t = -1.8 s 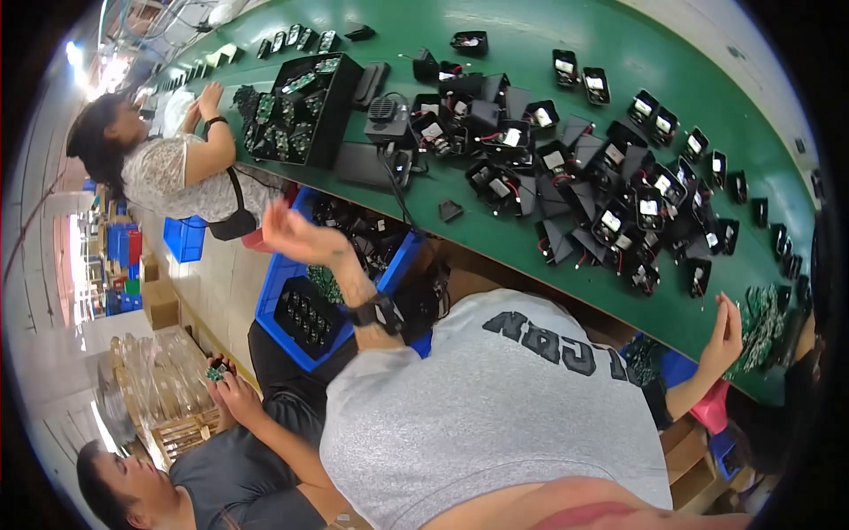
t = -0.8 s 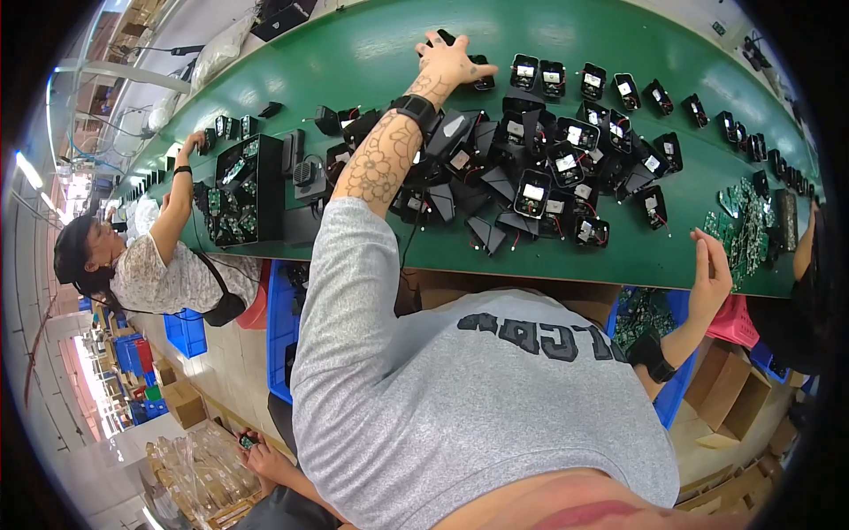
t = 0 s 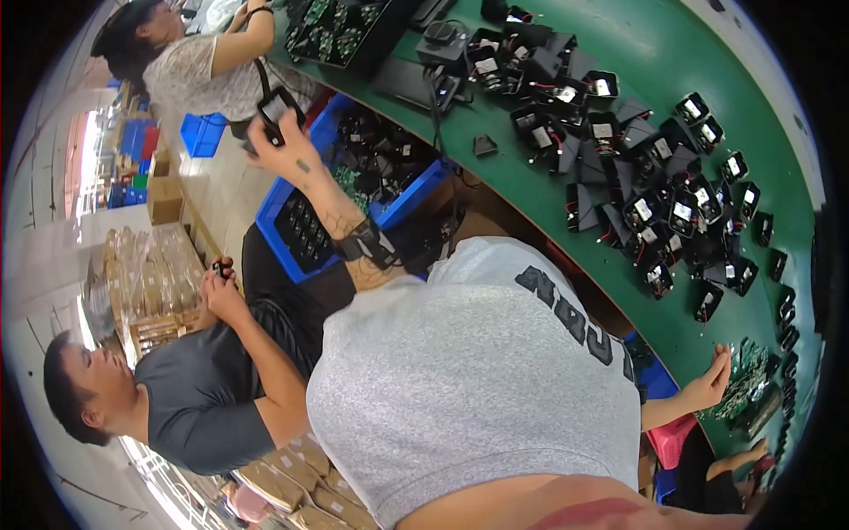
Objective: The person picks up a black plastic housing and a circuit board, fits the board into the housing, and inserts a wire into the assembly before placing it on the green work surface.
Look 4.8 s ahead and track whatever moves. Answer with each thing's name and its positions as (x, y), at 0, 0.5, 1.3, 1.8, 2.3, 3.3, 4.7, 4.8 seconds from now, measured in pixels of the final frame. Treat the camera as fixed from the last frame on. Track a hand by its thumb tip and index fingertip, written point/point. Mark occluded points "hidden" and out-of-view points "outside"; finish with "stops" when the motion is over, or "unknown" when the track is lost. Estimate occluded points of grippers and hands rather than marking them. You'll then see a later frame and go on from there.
black plastic housings (bunch): (277, 117) (359, 133) hidden hidden hidden hidden hidden hidden
black plastic housing: (692, 109) (692, 109) (692, 109) (692, 109) (666, 96) (660, 226) (635, 195) (635, 197)
left hand: (325, 84)/(319, 83) (392, 130)/(375, 118) (372, 116)/(354, 118) (643, 87)/(655, 83) (666, 90)/(674, 82) (646, 226)/(665, 196) (627, 167)/(643, 166) (631, 169)/(645, 167)
right hand: (725, 356)/(727, 346) (744, 321)/(748, 306) (742, 327)/(745, 312) (729, 286)/(717, 270) (706, 359)/(702, 348) (653, 248)/(671, 234) (692, 365)/(706, 357) (695, 365)/(709, 356)

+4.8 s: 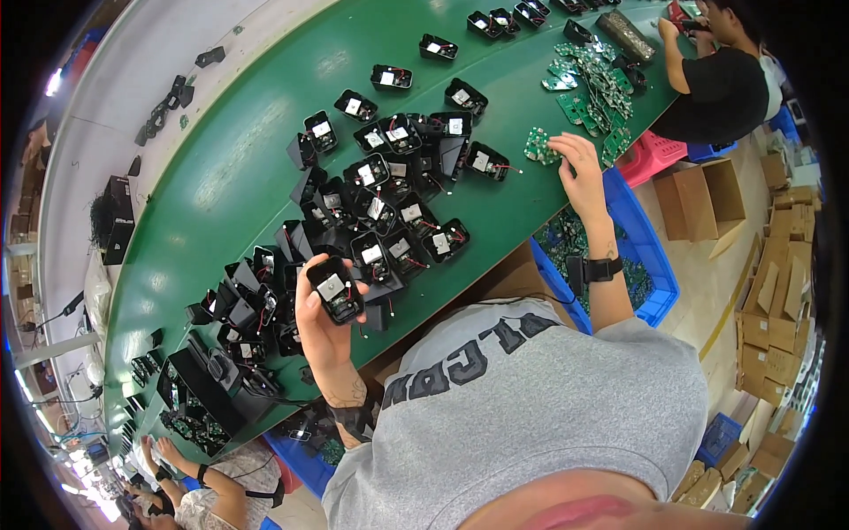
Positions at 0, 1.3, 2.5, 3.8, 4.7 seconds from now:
black plastic housing: (336, 291) (419, 243) (422, 240) (412, 262) (381, 217)
green circuit board: (543, 151) (440, 228) (421, 259) (407, 284) (372, 223)
left hand: (310, 293)/(322, 254) (397, 248)/(399, 209) (392, 254)/(390, 210) (386, 261)/(401, 222) (379, 245)/(352, 190)
right hand: (562, 163)/(552, 146) (466, 280)/(434, 201) (442, 296)/(418, 243) (422, 273)/(402, 276) (409, 242)/(379, 226)

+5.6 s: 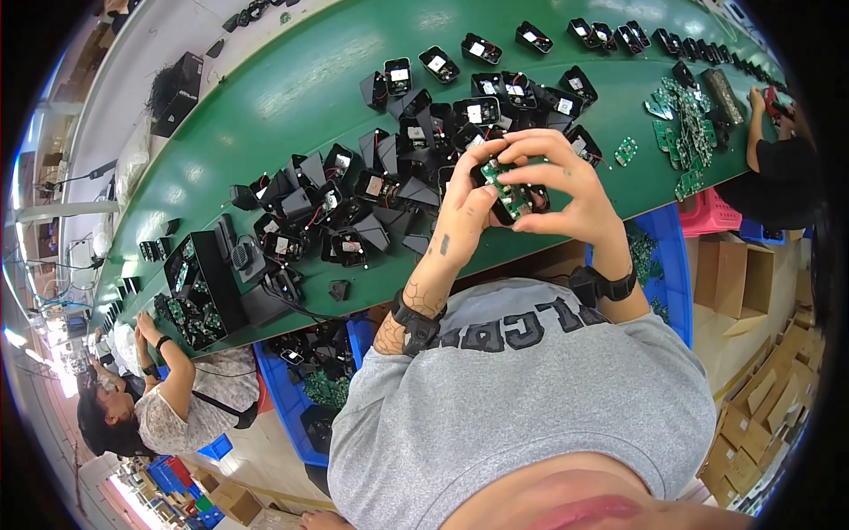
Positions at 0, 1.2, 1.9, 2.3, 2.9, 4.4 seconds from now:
black plastic housing: (511, 188) (511, 193) (518, 191) (504, 180) (501, 174) (484, 190)
left hand: (492, 186)/(501, 143) (515, 212)/(503, 137) (513, 208)/(516, 154) (502, 202)/(497, 147) (495, 197)/(481, 161) (485, 208)/(469, 177)
right hand: (517, 226)/(506, 183) (532, 197)/(517, 147) (514, 195)/(501, 159) (515, 181)/(499, 141) (530, 176)/(517, 177) (497, 211)/(491, 171)

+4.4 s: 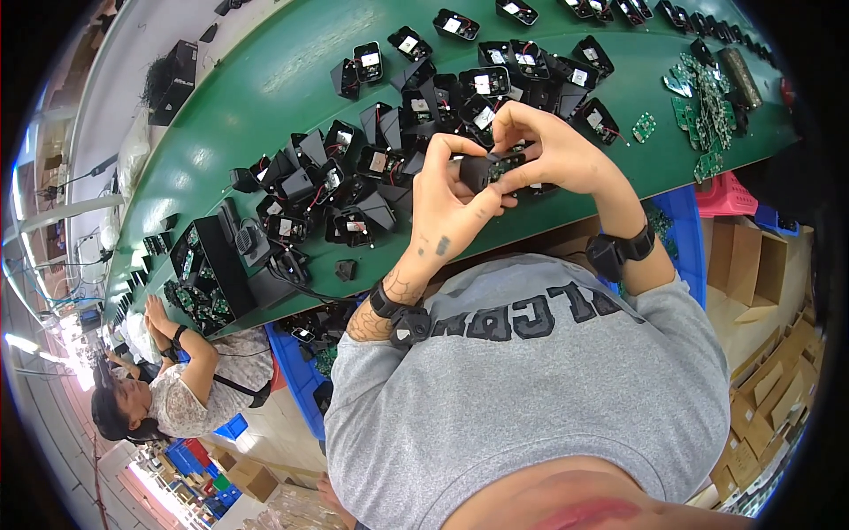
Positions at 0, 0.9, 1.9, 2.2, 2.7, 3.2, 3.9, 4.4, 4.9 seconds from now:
black plastic housing: (491, 172) (478, 171) (277, 104) (273, 109) (265, 116) (259, 122) stops
black plastic housing: (345, 78) (345, 78) (345, 78) (345, 78) (271, 72) (495, 180) (489, 211) (490, 209) (502, 169)
green circuit board: (503, 170) (488, 170) (278, 104) hidden hidden hidden hidden hidden hidden
left hand: (493, 187)/(476, 154) (484, 187)/(461, 150) (274, 106)/(267, 89) (293, 82)/(276, 79) (289, 89)/(285, 89) (488, 196)/(474, 141) (498, 235)/(465, 151) (509, 242)/(473, 149) (513, 181)/(486, 126)
right hand: (506, 190)/(500, 147) (519, 179)/(520, 171) (640, 129)/(648, 108) (637, 138)/(646, 115) (646, 144)/(653, 119) (572, 122)/(557, 135) (591, 141)/(579, 156) (585, 175)/(563, 168) (532, 187)/(535, 164)

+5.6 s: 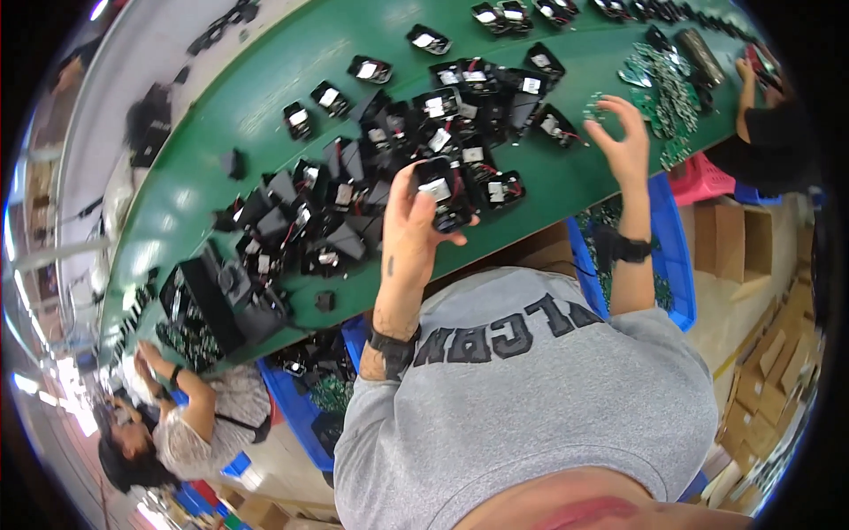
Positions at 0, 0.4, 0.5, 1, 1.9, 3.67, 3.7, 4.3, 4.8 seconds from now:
black plastic housing: (442, 193) (465, 228) (462, 233) (457, 226) (450, 220) (465, 199) (464, 197) (461, 194) (447, 189)
green circuit board: (596, 109) (502, 221) (493, 224) (475, 214) (467, 231) (451, 200) (449, 199) (448, 192) (434, 191)
left hand: (429, 192)/(430, 160) (467, 240)/(456, 187) (465, 246)/(454, 190) (468, 237)/(454, 190) (452, 228)/(443, 183) (461, 220)/(443, 161) (461, 218)/(444, 159) (467, 212)/(446, 154) (461, 206)/(429, 149)
right hand: (593, 125)/(604, 105) (533, 254)/(505, 184) (527, 257)/(496, 189) (511, 248)/(480, 191) (505, 257)/(476, 212) (469, 210)/(473, 199) (470, 207)/(473, 198) (460, 198)/(446, 159) (454, 197)/(450, 152)

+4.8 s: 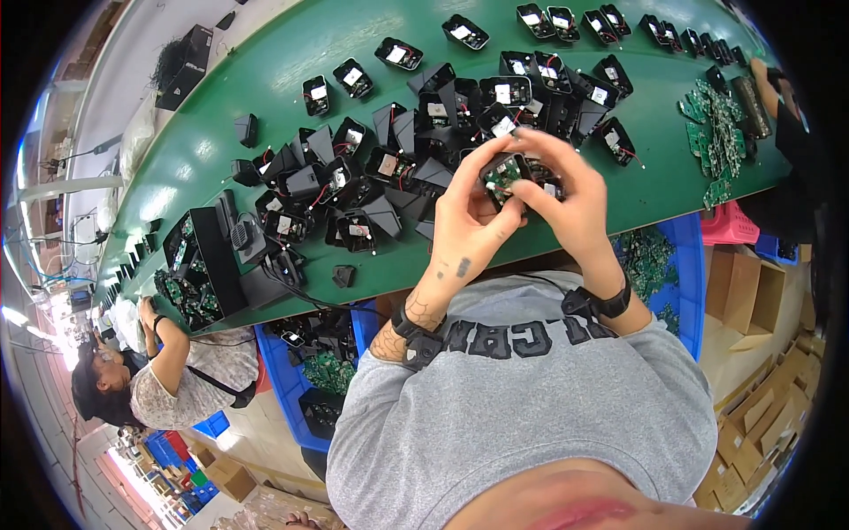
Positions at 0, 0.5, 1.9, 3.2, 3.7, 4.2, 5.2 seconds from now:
black plastic housing: (508, 182) (513, 184) (494, 198) (502, 200) (464, 180) (254, 134) (272, 146)
green circuit board: (505, 179) (510, 187) (508, 202) (520, 205) (469, 178) (256, 132) (272, 144)
left hand: (521, 202)/(498, 135) (525, 207)/(500, 134) (507, 213)/(483, 180) (514, 213)/(489, 177) (474, 182)/(451, 155) (248, 132)/(249, 121) (525, 267)/(537, 252)
right hand: (517, 191)/(522, 142) (525, 192)/(526, 185) (526, 209)/(534, 194) (528, 205)/(532, 197) (500, 209)/(485, 178) (559, 162)/(576, 226) (555, 250)/(587, 288)

